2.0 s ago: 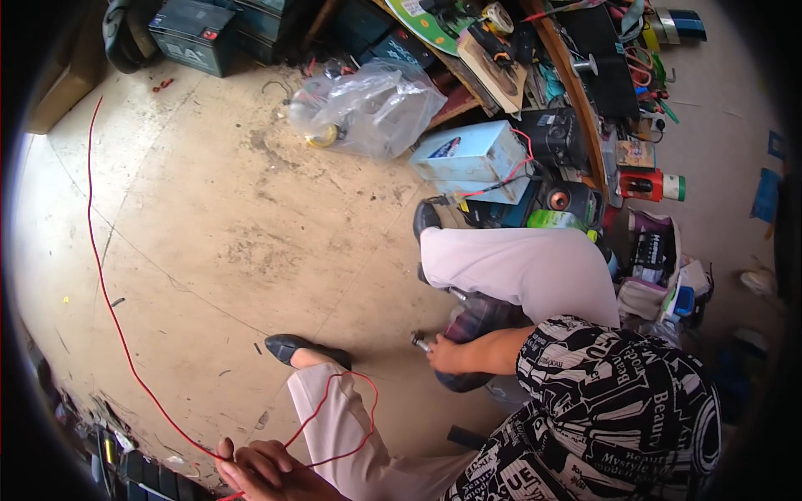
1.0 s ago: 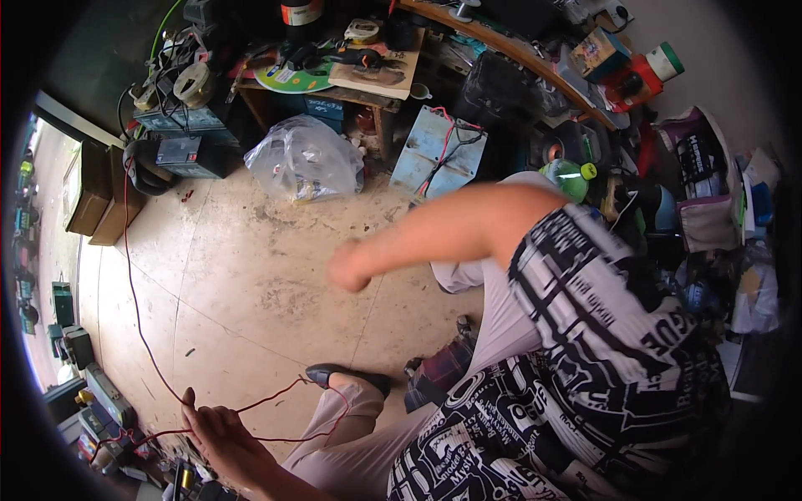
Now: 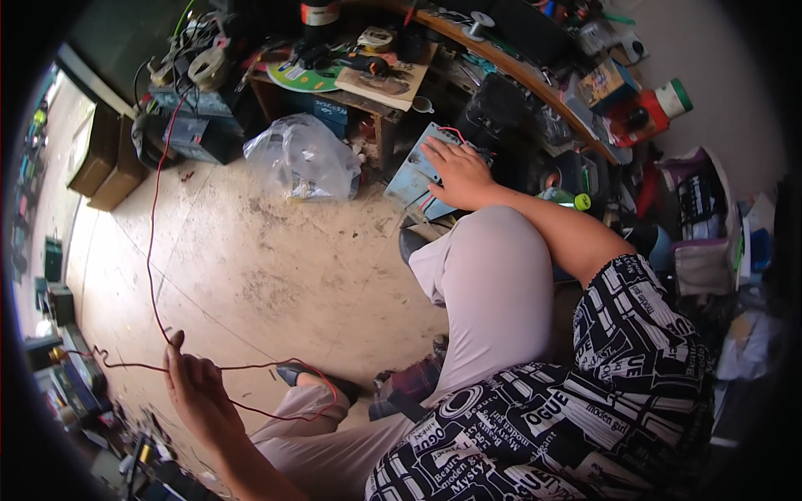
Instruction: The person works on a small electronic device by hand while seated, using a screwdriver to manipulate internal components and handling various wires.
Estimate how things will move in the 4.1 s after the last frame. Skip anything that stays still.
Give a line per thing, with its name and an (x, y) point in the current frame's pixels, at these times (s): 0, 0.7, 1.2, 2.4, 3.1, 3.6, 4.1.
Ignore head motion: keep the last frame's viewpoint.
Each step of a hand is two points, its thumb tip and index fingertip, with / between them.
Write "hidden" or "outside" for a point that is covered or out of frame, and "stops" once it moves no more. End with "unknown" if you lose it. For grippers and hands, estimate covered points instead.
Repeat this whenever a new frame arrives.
long red wire: (238, 367) (214, 380) (206, 363) (297, 410) (313, 355) (304, 321) (308, 323)
brown bottle with gold label: (366, 133) hidden hidden (289, 229) (270, 218) (287, 136) (291, 168)
left hand: (171, 351)/(178, 332) (155, 380)/(161, 355) (159, 358)/(166, 339) (194, 347)/(228, 328) (204, 298)/(240, 277) (230, 267)/(247, 247) (237, 264)/(247, 244)
right hand: (434, 183)/(427, 145) (375, 130)/(380, 118) (378, 126)/(381, 115) (295, 283)/(220, 275) (233, 266)/(220, 255) (258, 140)/(260, 129) (249, 191)/(258, 170)

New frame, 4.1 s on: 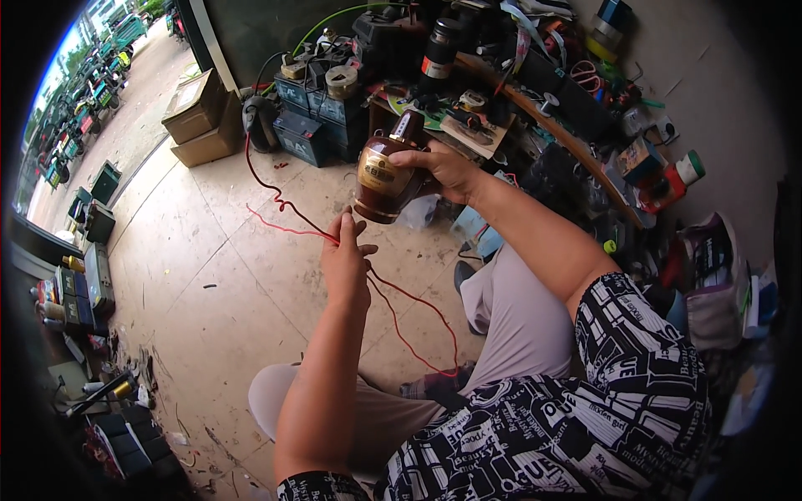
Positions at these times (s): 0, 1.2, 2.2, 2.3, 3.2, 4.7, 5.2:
long red wire: (382, 283) (374, 294) (358, 320) (356, 324) (341, 281) (347, 268) (349, 275)
brown bottle with gold label: (387, 173) (383, 203) (379, 231) (396, 204) hidden (450, 166) (450, 166)
clear plastic bag of parts: (420, 209) (420, 209) (420, 209) (420, 209) (420, 209) (376, 188) (371, 217)
left hand: (347, 215)/(351, 210) (346, 227)/(349, 224) (315, 247)/(325, 241) (308, 245)/(320, 238) (277, 233)/(303, 229) (307, 222)/(323, 223) (305, 224)/(319, 225)
right hand: (397, 159)/(390, 155) (392, 217)/(375, 169) (381, 225)/(384, 196) (398, 196)/(404, 171) (425, 178)/(421, 170) (352, 237)/(349, 239) (350, 265)/(348, 266)

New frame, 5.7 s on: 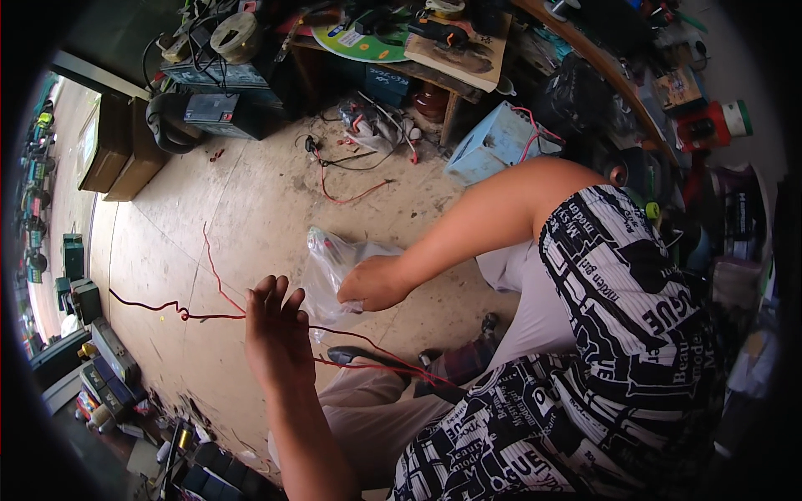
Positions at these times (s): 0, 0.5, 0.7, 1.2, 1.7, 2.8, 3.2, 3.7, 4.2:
long red wire: (333, 331) (331, 330) (329, 328) (336, 329) (337, 332) (351, 329) (345, 329) (342, 327) (323, 338)
clear plastic bag of parts: (336, 269) (340, 276) (340, 277) (359, 272) (359, 272) (359, 272) (359, 272) (359, 272) (357, 289)
grey work glove: (373, 132) (373, 132) (373, 132) (373, 132) (374, 126) (372, 161) (363, 145) stops
short red and black lead: (338, 194) (338, 194) (338, 194) (338, 194) (338, 194) (332, 196) (336, 167) stops
left hand: (247, 295)/(270, 279) (254, 292)/(270, 278) (256, 290)/(273, 278) (262, 290)/(279, 277) (268, 294)/(286, 282) (273, 288)/(295, 275) (276, 291)/(295, 277) (275, 287)/(296, 275) (247, 282)/(265, 265)
right hand: (362, 304)/(356, 302) (374, 308)/(366, 305) (376, 315)/(370, 305) (401, 200)/(388, 191) (396, 164)/(391, 152) (387, 212)/(362, 198) (386, 223)/(357, 227) (403, 222)/(365, 208) (390, 302)/(342, 294)

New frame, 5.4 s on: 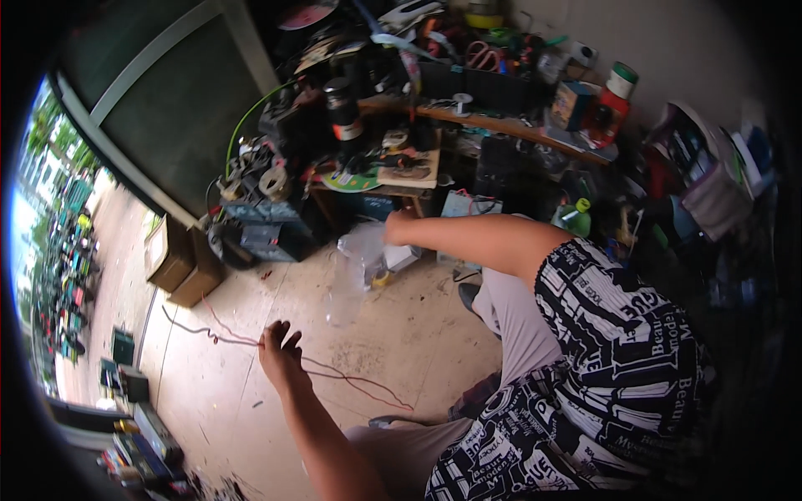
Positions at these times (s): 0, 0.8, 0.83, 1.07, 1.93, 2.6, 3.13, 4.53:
long red wire: (321, 368) (407, 340) (409, 337) (416, 326) (405, 371) (419, 335) (382, 308) (352, 278)
clear plastic bag of parts: (366, 266) (399, 256) stops
left hand: (268, 327)/(278, 322) (299, 311)/(317, 307) (295, 312)/(316, 308) (274, 331)/(288, 326) (285, 355)/(289, 354) (386, 319)/(386, 302) (412, 328)/(416, 322) (344, 336)/(361, 343)
right hand: (383, 242)/(394, 235) (355, 339)/(363, 344) (354, 336)/(361, 344) (333, 300)/(335, 312) (322, 271)/(323, 283) (313, 303)/(311, 305) (300, 260)/(303, 262) (335, 182)/(327, 196)

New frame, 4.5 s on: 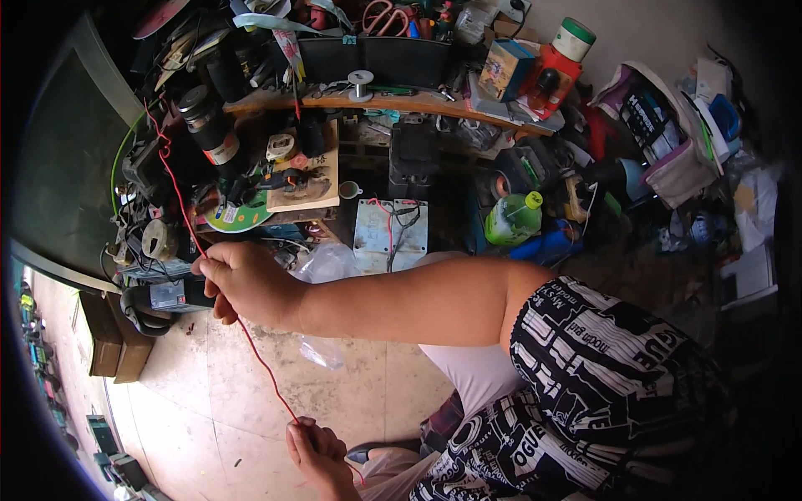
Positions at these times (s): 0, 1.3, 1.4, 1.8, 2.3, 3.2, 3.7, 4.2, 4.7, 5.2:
long red wire: (269, 372) (233, 419) (233, 414) (232, 405) (229, 400) (225, 398) (228, 394) (225, 391) (235, 409) (233, 408)
left hand: (289, 425)/(310, 426) (322, 426)/(329, 420) (321, 425)/(328, 420) (327, 424)/(332, 416) (304, 422)/(311, 411) (324, 415)/(326, 403) (317, 424)/(316, 409) (313, 428)/(315, 412) (296, 433)/(304, 422) (302, 422)/(314, 413)
right hand: (204, 261)/(202, 279) (273, 428)/(275, 423) (270, 424)/(273, 421) (263, 420)/(256, 412) (266, 418)/(259, 413) (244, 413)/(257, 404) (249, 418)/(267, 416) (239, 415)/(238, 412) (259, 433)/(245, 422) (254, 428)/(251, 418)

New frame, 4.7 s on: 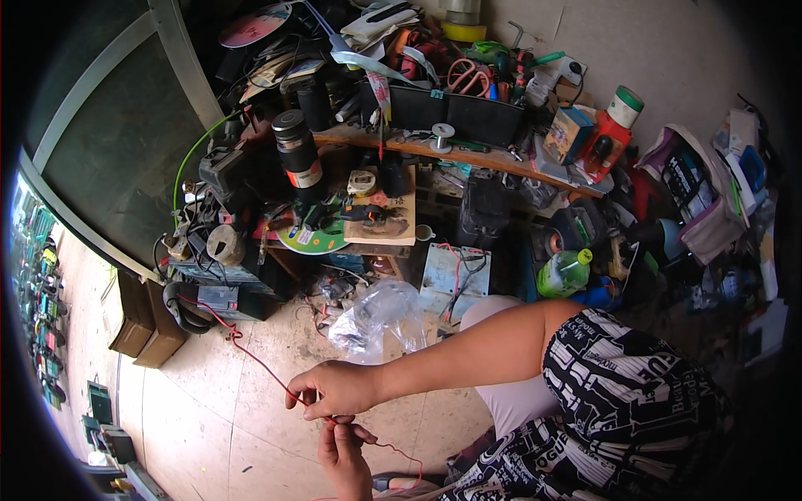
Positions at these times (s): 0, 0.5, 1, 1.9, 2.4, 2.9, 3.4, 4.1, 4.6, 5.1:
long red wire: (291, 393) (289, 392) (296, 404) (332, 393) (333, 388) (331, 382) (326, 371) (355, 427) (424, 430) (409, 413)
left hand: (342, 424)/(351, 416) (349, 416)/(361, 411) (346, 413)/(355, 409) (344, 400)/(361, 403) (346, 399)/(361, 401) (341, 397)/(357, 400) (333, 391)/(344, 397) (329, 408)/(316, 392) (395, 403)/(378, 381) (381, 322)/(368, 303)
right hand: (310, 417)/(297, 407) (308, 410)/(306, 402) (307, 416)/(315, 411) (290, 360)/(305, 380) (292, 360)/(292, 371) (285, 345)/(296, 355) (294, 329)/(310, 335) (377, 357)/(367, 338) (398, 375)/(383, 357) (409, 365)/(400, 320)

